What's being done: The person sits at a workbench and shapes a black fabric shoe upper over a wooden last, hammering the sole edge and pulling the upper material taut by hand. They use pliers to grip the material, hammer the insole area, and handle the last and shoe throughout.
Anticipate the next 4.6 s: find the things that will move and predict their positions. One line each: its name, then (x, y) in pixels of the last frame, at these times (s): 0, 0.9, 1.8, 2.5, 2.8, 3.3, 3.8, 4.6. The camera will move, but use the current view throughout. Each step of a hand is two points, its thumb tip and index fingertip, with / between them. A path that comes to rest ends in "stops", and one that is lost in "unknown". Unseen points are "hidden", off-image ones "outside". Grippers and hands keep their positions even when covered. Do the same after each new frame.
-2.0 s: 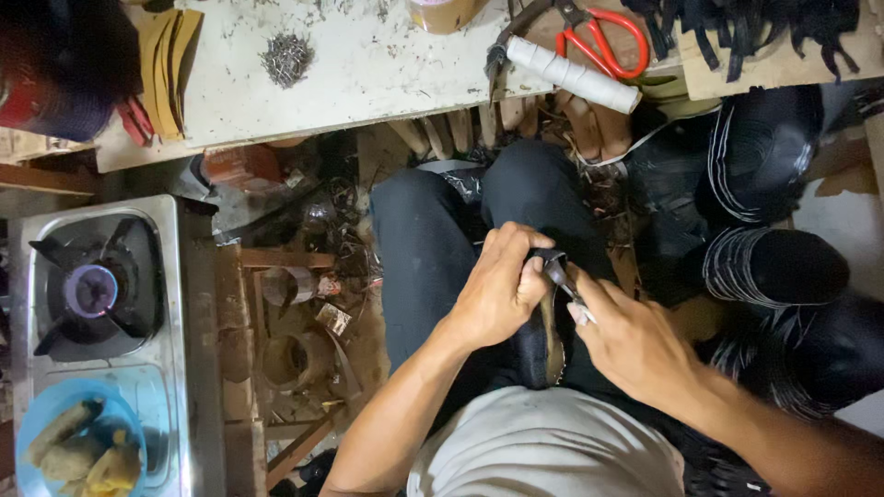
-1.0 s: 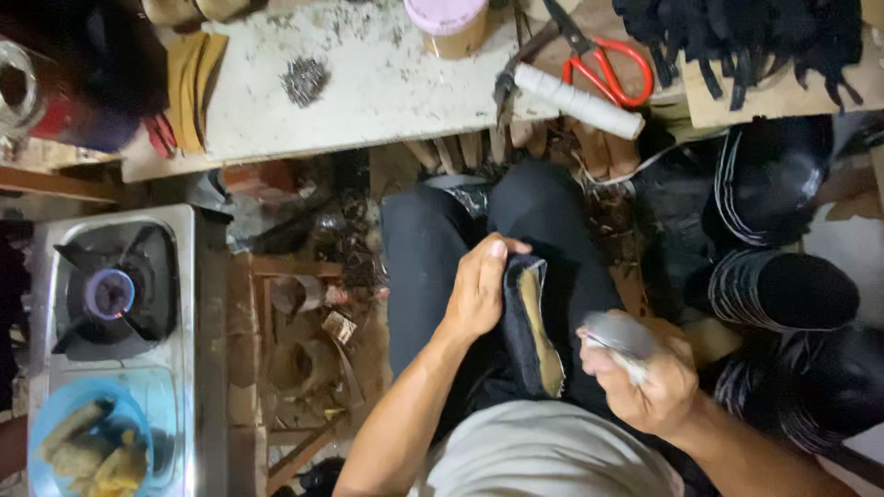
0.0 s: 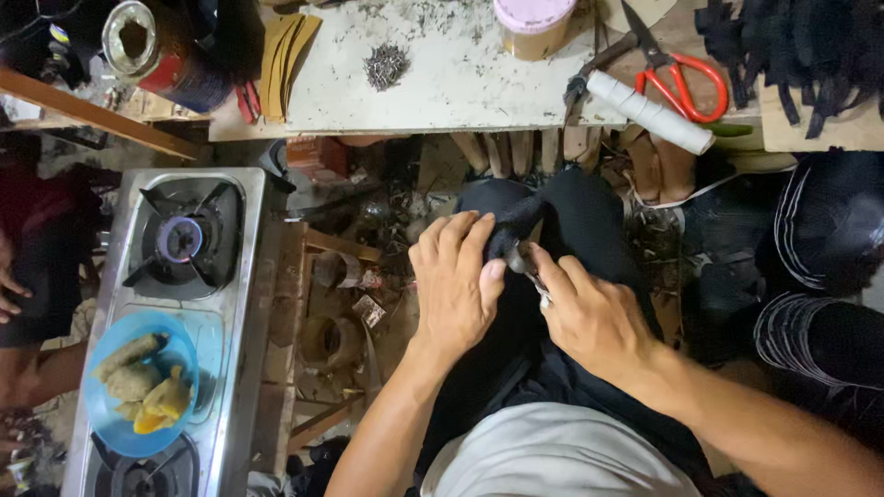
black shoe on wooden last: (508, 229) (508, 244) (543, 222) (548, 219) stops
pliers with white-wrapped handles: (535, 280) (522, 316) (597, 380) (615, 388) stops
hammer with white-wrapped handle: (631, 104) (631, 104) (631, 104) (624, 97) (667, 193) (587, 320) (528, 261) (544, 263)
left hand: (499, 262)/(484, 221) (495, 283)/(495, 249) (501, 275)/(482, 211) (501, 265)/(494, 221) (502, 269)/(492, 223) (510, 272)/(482, 218) (508, 275)/(483, 220) (513, 266)/(485, 215)
right hand: (543, 298)/(533, 244) (527, 329)/(523, 288) (605, 386)/(585, 346) (633, 125)/(643, 91) (651, 218)/(647, 200) (540, 302)/(538, 273) (533, 301)/(530, 275) (547, 298)/(555, 274)

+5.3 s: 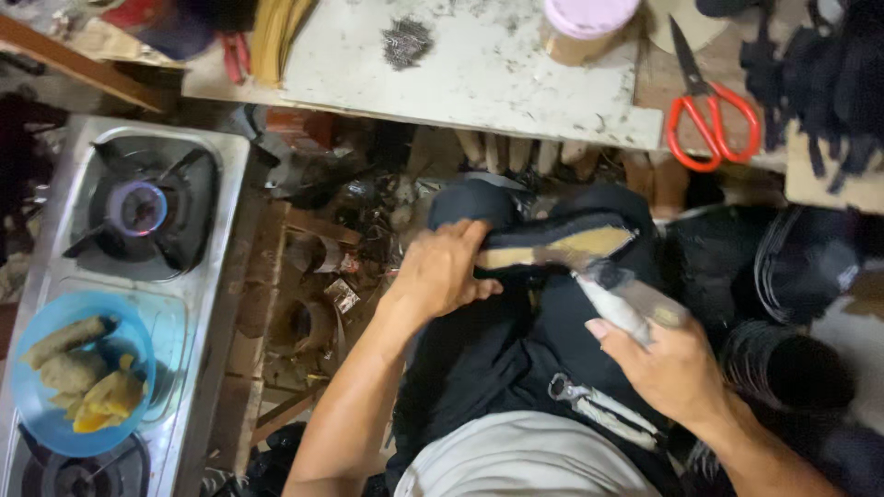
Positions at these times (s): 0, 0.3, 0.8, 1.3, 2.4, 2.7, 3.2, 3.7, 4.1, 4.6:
black shoe on wooden last: (555, 244) (573, 248) (579, 247) (577, 251) (623, 312) (628, 318) (636, 343) (625, 346) (634, 347) (634, 347)
hammer with white-wrapped handle: (612, 294) (698, 350) (648, 274) (773, 321) (634, 105) (654, 114) stops
black ruffled fabric strip: hidden hidden hidden hidden hidden hidden hidden (769, 59) (754, 80) (602, 248)
left hand: (494, 289)/(485, 229) (518, 252)/(529, 210) (504, 253)/(514, 213) (502, 254)/(512, 214) (567, 377)/(535, 287) (596, 399)/(540, 302) (590, 414)/(549, 314) (564, 378)/(555, 321) (557, 348)/(556, 309) (557, 238)/(581, 242)
right hand: (602, 333)/(610, 306) (617, 331)/(622, 323) (621, 307)/(633, 288) (695, 330)/(699, 297) (620, 137)/(638, 99) (653, 205)/(674, 177) (816, 121)/(830, 107) (708, 105)/(729, 100) (775, 98)/(764, 81) (644, 262)/(622, 243)

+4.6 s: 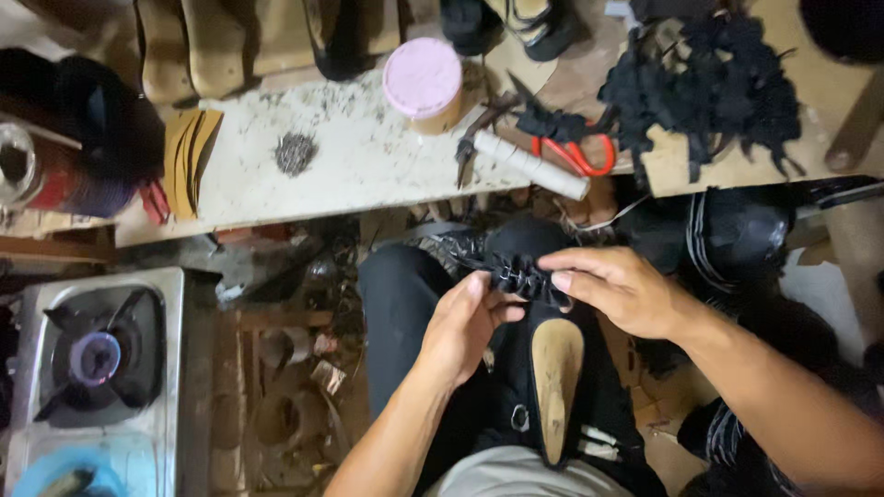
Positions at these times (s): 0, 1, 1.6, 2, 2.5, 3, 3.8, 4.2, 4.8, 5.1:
black ruffled fabric strip: (522, 277) (489, 316) (535, 340) (552, 304) (565, 313) (565, 316) (562, 319) (561, 319) stops
left hand: (475, 282)/(501, 278) (474, 285)/(498, 294) (507, 320)/(533, 324) (519, 298)/(537, 314) (529, 309)/(530, 322) (526, 310)/(525, 324) (524, 313)/(521, 321) (521, 314)/(519, 323) stops
right hand: (563, 281)/(543, 266) (554, 333)/(536, 295) (564, 343)/(562, 331) (592, 318)/(592, 302) (606, 315)/(607, 318) (610, 321)/(609, 326) (612, 327)/(610, 331) (610, 328)/(610, 333) (606, 330)/(608, 333) (602, 329)/(604, 330)

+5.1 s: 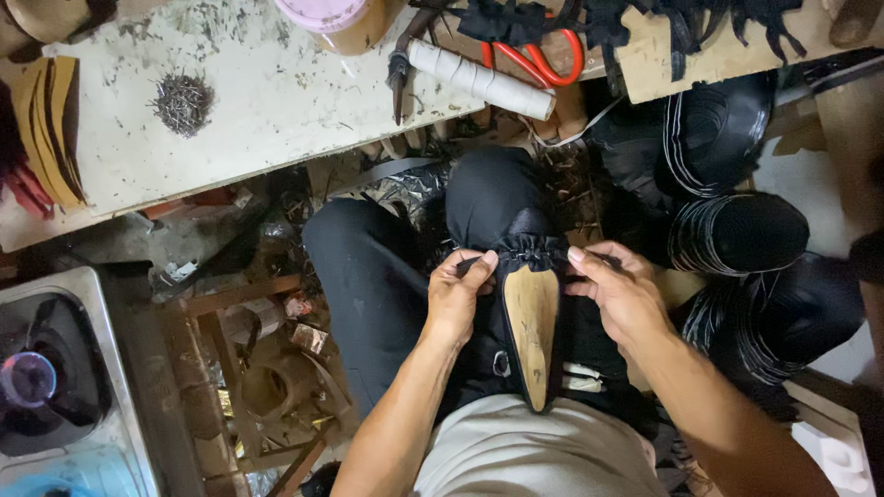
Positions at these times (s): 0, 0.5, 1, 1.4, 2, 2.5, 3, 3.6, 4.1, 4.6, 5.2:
black shoe on wooden last: (530, 313) (528, 324) (519, 345) (518, 348) (523, 358) (522, 384) (534, 406) (572, 381) (571, 407) (427, 302) (420, 276)
black ruffled fabric strip: (530, 253) (528, 256) (515, 280) (513, 281) (517, 290) (510, 348) (499, 385) (593, 300) (605, 352) (528, 290) (519, 291)
left hand: (491, 257)/(491, 263) (486, 261)/(484, 265) (467, 277)/(469, 283) (465, 278)/(464, 284) (470, 282)/(471, 286) (473, 298)/(474, 301) (494, 309)/(490, 314) (549, 285)/(551, 289) (563, 344)/(567, 313) (504, 292)/(467, 211) (495, 286)/(465, 210)
right hand: (580, 256)/(582, 256) (579, 257)/(584, 255) (573, 270)/(571, 265) (570, 274)/(571, 267) (572, 282)/(574, 274) (559, 338)/(551, 332) (552, 354)/(509, 291) (618, 252)/(599, 256) (642, 321)/(610, 313) (544, 271)/(541, 246) (490, 257)/(496, 248)

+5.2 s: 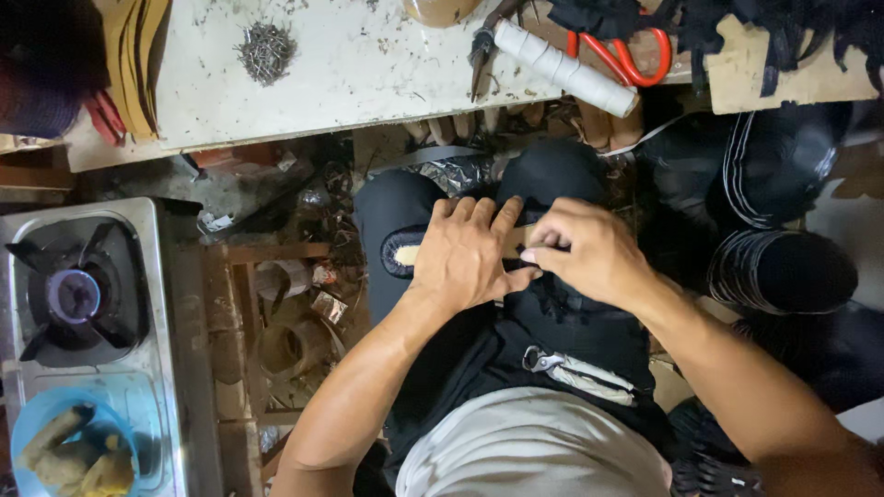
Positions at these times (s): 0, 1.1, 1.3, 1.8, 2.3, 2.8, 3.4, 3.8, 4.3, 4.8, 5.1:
black shoe on wooden last: (483, 246) (502, 321) (496, 329) (500, 328) (498, 319) (502, 319) (493, 316) (491, 315) (473, 324) (471, 328) (473, 335)
black ruffled fabric strip: (555, 287) (516, 280) (503, 294) (510, 308) (512, 320) (508, 284) (487, 266) (486, 265) (470, 276) (470, 284) (467, 299)
left hand: (531, 279)/(513, 199) (454, 269)/(531, 284) (442, 285)/(522, 303) (453, 314)/(507, 267) (450, 306)/(504, 269) (443, 287)/(522, 287) (443, 268)/(507, 269) (439, 264)/(474, 245) (454, 247)/(464, 219) (462, 257)/(464, 236) (447, 262)/(454, 249)
right hand: (530, 249)/(538, 241) (562, 292)/(555, 238) (567, 289)/(549, 259) (581, 294)/(597, 265) (570, 326)/(619, 329) (591, 288)/(590, 269) (550, 262)/(548, 256) (538, 260)/(537, 254) (518, 264)/(516, 262) (521, 272)/(515, 270) (509, 282)/(501, 281)

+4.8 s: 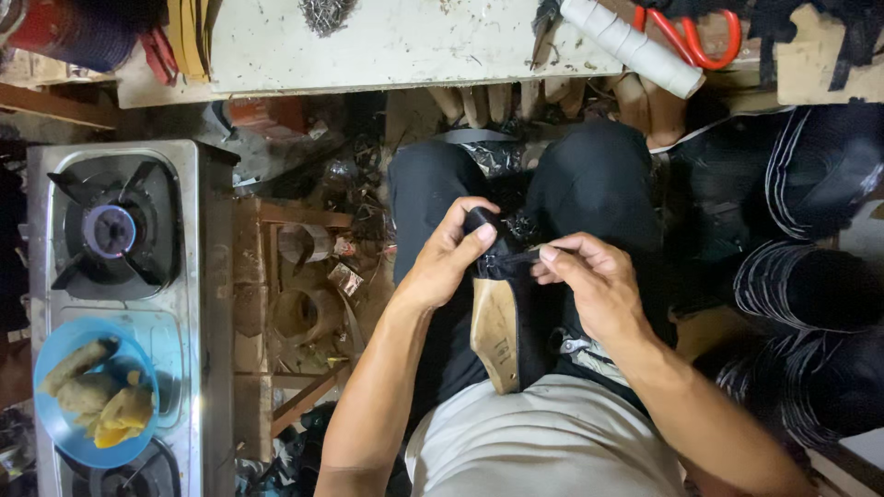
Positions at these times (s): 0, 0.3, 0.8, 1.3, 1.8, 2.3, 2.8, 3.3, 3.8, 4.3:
black shoe on wooden last: (495, 304) (496, 311) (496, 336) (509, 347) (513, 282) (556, 270) (564, 270) (565, 275) (565, 274) (543, 249)
black ruffled fabric strip: (497, 261) (493, 275) (476, 332) (503, 309) (527, 288) (549, 268) (567, 244) (565, 247) (562, 246) (546, 221)
left hand: (493, 232)/(497, 212) (479, 235)/(486, 224) (462, 304)/(483, 293) (495, 339)/(544, 314) (526, 292)/(485, 219) (559, 285)/(537, 202) (584, 282)/(537, 201) (586, 283)/(555, 221) (568, 261)/(547, 212) (553, 233)/(538, 195)
right hand: (549, 254)/(542, 253) (537, 263)/(528, 261) (511, 336)/(506, 322) (530, 366)/(505, 290) (545, 276)/(535, 255) (550, 291)/(563, 272) (595, 265)/(595, 271) (592, 269)/(591, 274) (588, 262)/(591, 265) (607, 211)/(616, 205)

